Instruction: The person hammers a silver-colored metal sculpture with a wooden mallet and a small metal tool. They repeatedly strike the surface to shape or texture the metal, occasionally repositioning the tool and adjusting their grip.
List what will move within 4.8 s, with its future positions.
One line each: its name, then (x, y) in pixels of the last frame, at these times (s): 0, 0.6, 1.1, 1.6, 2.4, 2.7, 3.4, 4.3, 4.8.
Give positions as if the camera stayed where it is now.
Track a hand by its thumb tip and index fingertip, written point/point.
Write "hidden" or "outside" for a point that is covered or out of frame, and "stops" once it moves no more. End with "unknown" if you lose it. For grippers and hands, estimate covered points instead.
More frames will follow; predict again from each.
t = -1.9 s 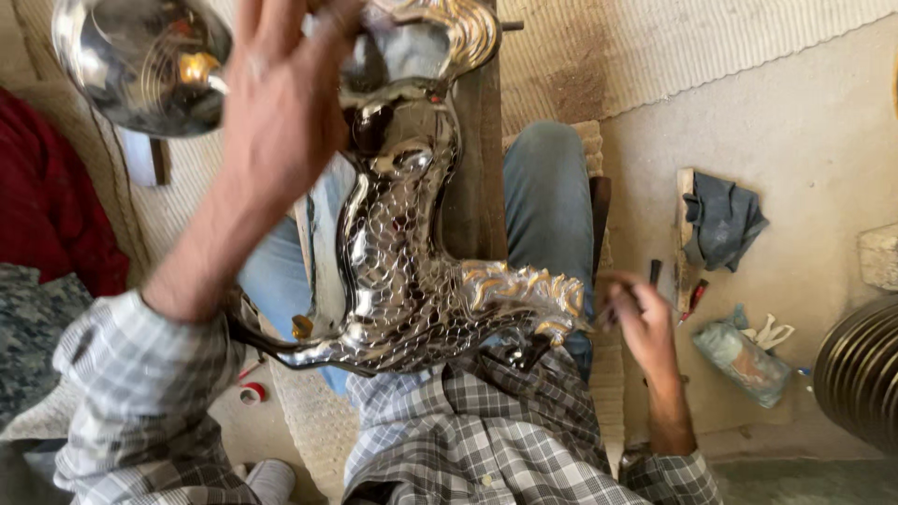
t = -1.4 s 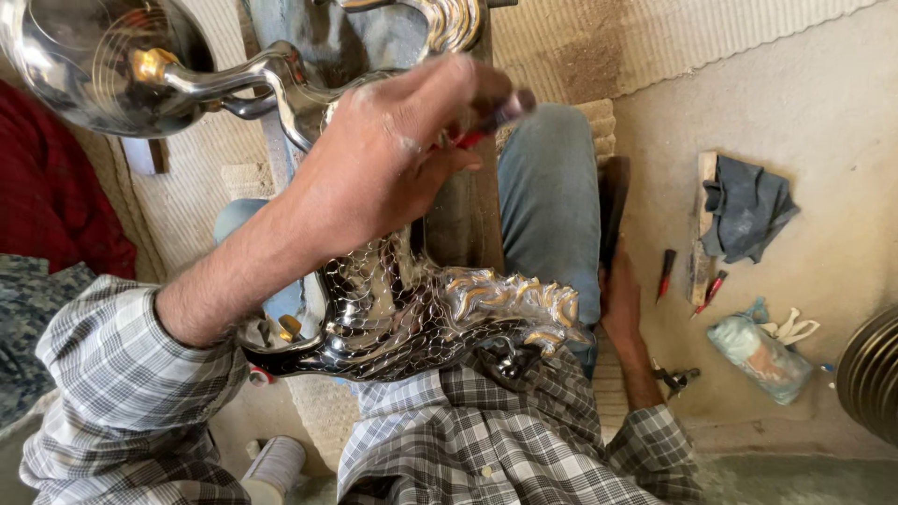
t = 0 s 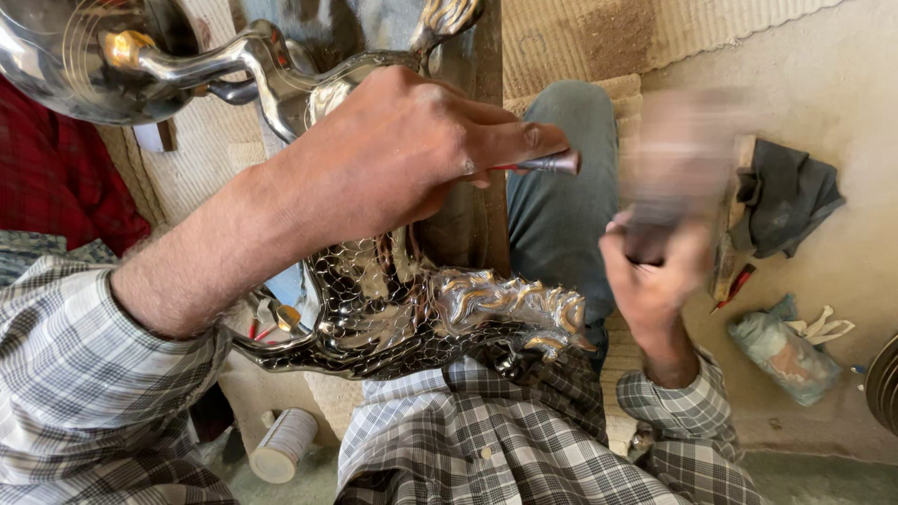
dark wooden mallet: (676, 175) (693, 169) (709, 191) (610, 100) (641, 118) (786, 197) (655, 91) (646, 120) (692, 142)
metal punch with red tape: (533, 166) (513, 172) (519, 178) (448, 141) (501, 148) (492, 150) (427, 140) (484, 149) (519, 176)
left hand: (459, 150)/(566, 150) (467, 183)/(548, 151) (453, 175)/(552, 160) (434, 146)/(441, 112) (456, 152)/(505, 110) (441, 166)/(514, 100) (433, 150)/(425, 109) (451, 160)/(490, 117) (472, 194)/(543, 148)
right hand: (612, 229)/(718, 187) (614, 219)/(704, 187) (619, 213)/(709, 193) (695, 158)/(700, 125) (678, 173)/(724, 119) (693, 195)/(791, 156) (695, 161)/(705, 74) (672, 182)/(702, 131) (623, 216)/(678, 156)

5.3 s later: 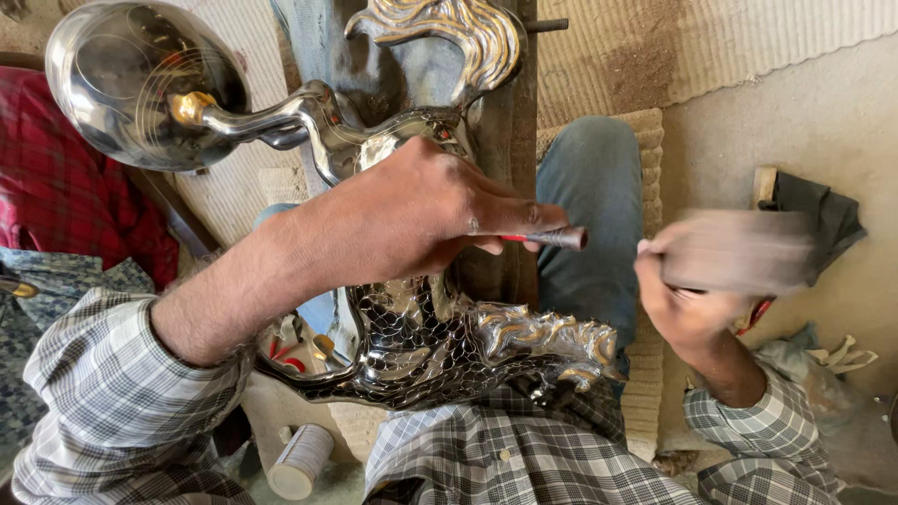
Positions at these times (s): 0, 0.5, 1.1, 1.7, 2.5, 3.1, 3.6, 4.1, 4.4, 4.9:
dark wooden mallet: (732, 252) (666, 207) (615, 130) (557, 186) (737, 182) (751, 287) (765, 337) (754, 388) (701, 346) (627, 260)
metal punch with red tape: (537, 237) (467, 189) (452, 205) (499, 342) outside (556, 335) (544, 240) (537, 283) (540, 289) (542, 268)
left hand: (469, 238)/(565, 228) (470, 207)/(493, 161) (453, 219)/(462, 173) (424, 245)/(379, 210) outside (490, 317)/(552, 332) (500, 237)/(580, 226) (518, 283)/(579, 281) (519, 290)/(585, 290) (499, 255)/(561, 257)
right hand: (642, 247)/(669, 241) (651, 231)/(726, 190) (676, 190)/(686, 109) (711, 187)/(597, 135) (635, 223)/(666, 203) (640, 251)/(738, 223) (662, 271)/(758, 266) (652, 255)/(715, 271) (656, 236)/(718, 256) (620, 252)/(674, 230)

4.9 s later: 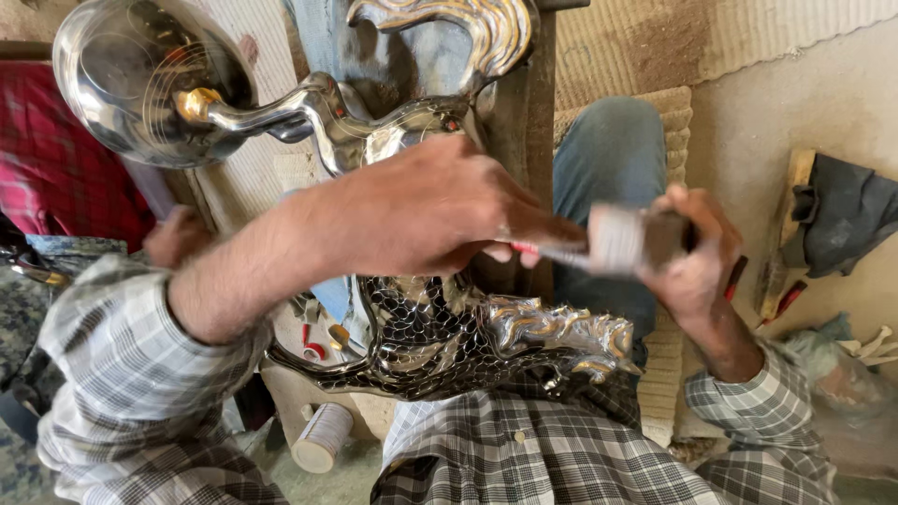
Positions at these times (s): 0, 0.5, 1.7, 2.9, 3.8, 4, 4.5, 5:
dark wooden mallet: (638, 238) (669, 137) (749, 157) (787, 320) (793, 268) (798, 307) (684, 176) (658, 221)
metal punch with red tape: (543, 251) (438, 186) (532, 212) (527, 416) (567, 185) (565, 201) (560, 178) (556, 207)
left hand: (498, 238)/(562, 238) (458, 206)/(426, 158) (502, 235)/(542, 197) (486, 420)/(534, 403) (517, 194)/(610, 176) (518, 204)/(597, 195) (517, 185)/(599, 168) (511, 191)/(584, 196)
right hand: (631, 231)/(689, 205) (638, 214)/(701, 162) (647, 247)/(704, 184) (644, 252)/(693, 241) (658, 240)/(753, 218) (669, 238)/(729, 228) (647, 220)/(719, 183) (655, 220)/(721, 211)

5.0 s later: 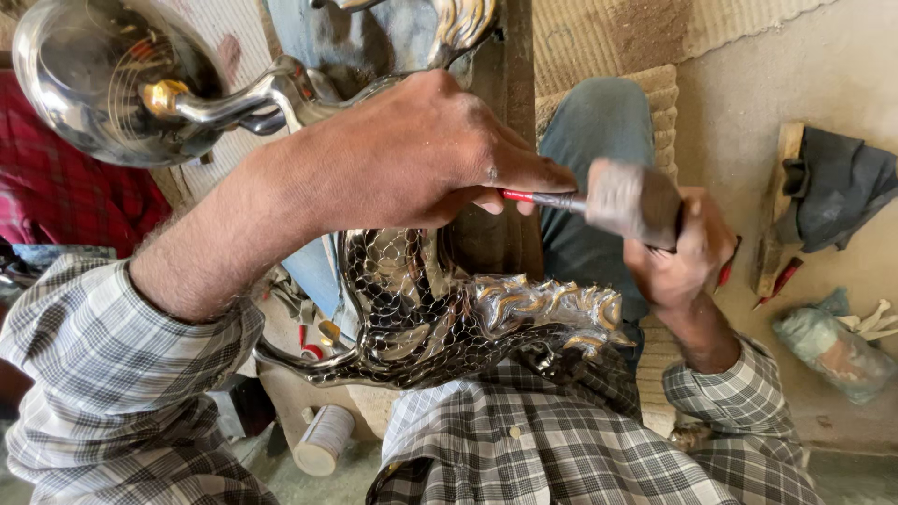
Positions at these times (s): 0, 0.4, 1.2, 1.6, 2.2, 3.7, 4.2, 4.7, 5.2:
silver metal horse sculpture: (393, 252) (393, 252) (393, 252) (389, 250) (378, 264) (281, 196) (341, 161) (407, 121) (431, 103)
dark wooden mallet: (636, 206) (667, 181) (678, 146) stops
metal punch with red tape: (537, 199) (549, 172) (235, 297) (261, 293) (229, 271) hidden hidden (337, 36) (366, 130)
left hand: (493, 185)/(565, 187) (491, 147)/(547, 160) (211, 297)/(238, 270) (250, 270)/(265, 279) (232, 244)/(234, 245) (92, 116)/(114, 133) unknown
right hand: (638, 213)/(700, 199) (651, 209)/(714, 175) (681, 249)/(662, 206) (566, 334)/(582, 264) (514, 409)/(521, 321) (578, 245)/(575, 191) (490, 368)/(468, 314) (540, 296)/(539, 280) (534, 254)/(583, 216)

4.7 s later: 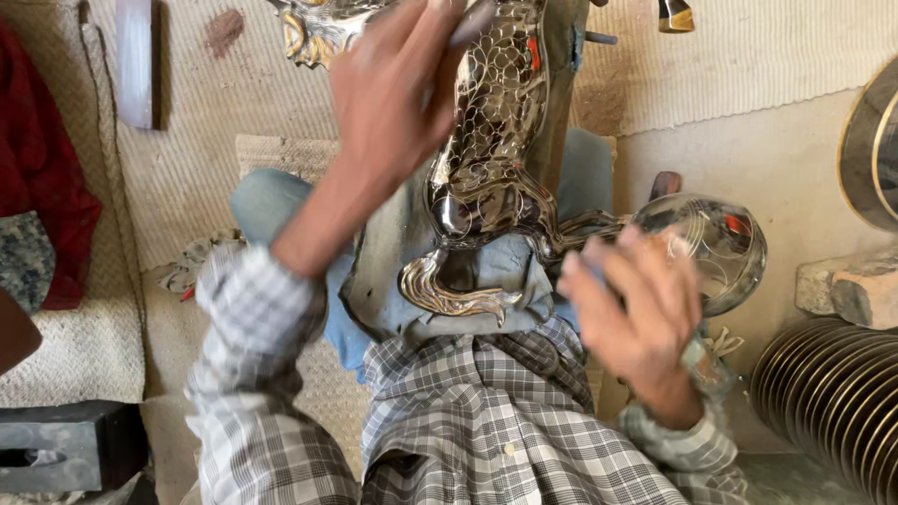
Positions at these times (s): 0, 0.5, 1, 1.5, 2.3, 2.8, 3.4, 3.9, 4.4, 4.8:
silver metal horse sculpture: (498, 112) (503, 108) (482, 111) (477, 110) (496, 121) (545, 154) (539, 157) stops
metal punch with red tape: (470, 25) (404, 118) (355, 174) (595, 288) (551, 250) (597, 291) (589, 285) stops
left hand: (442, 66)/(444, 46) (449, 171)/(399, 97) (398, 187)/(360, 158) (396, 295)/(391, 270) (459, 293)/(445, 283) (511, 325)/(493, 312) (502, 331)/(492, 306) (502, 334)/(496, 320) stops
right hand: (560, 282)/(571, 264) (540, 255)/(582, 230) (508, 269)/(538, 252) (518, 310)/(536, 271) (525, 253)/(551, 221) (547, 269)/(558, 268) (540, 271)/(551, 265) stops

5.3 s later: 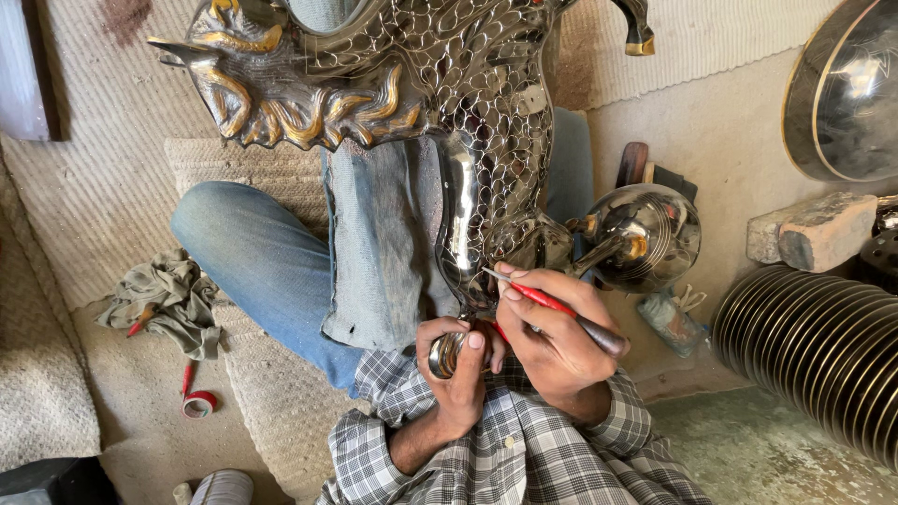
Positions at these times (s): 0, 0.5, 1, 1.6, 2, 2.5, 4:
silver metal horse sculpture: (494, 151) (496, 152) (498, 148) (469, 117) (476, 122) (472, 120) (476, 132)
metal punch with red tape: (558, 309) (555, 311) (551, 316) (600, 217) (552, 263) (551, 268) (604, 220)
left hand: (476, 336)/(466, 325) (477, 337)/(465, 324) (476, 335)/(465, 322) (407, 314)/(413, 302) (385, 319)/(395, 312) (394, 333)/(401, 322) (410, 342)/(414, 326)
right hand: (498, 291)/(515, 293) (496, 290)/(512, 294) (492, 294)/(507, 297) (538, 239)/(553, 239) (492, 261)/(510, 266) (494, 264)/(512, 269) (580, 220)/(601, 212)

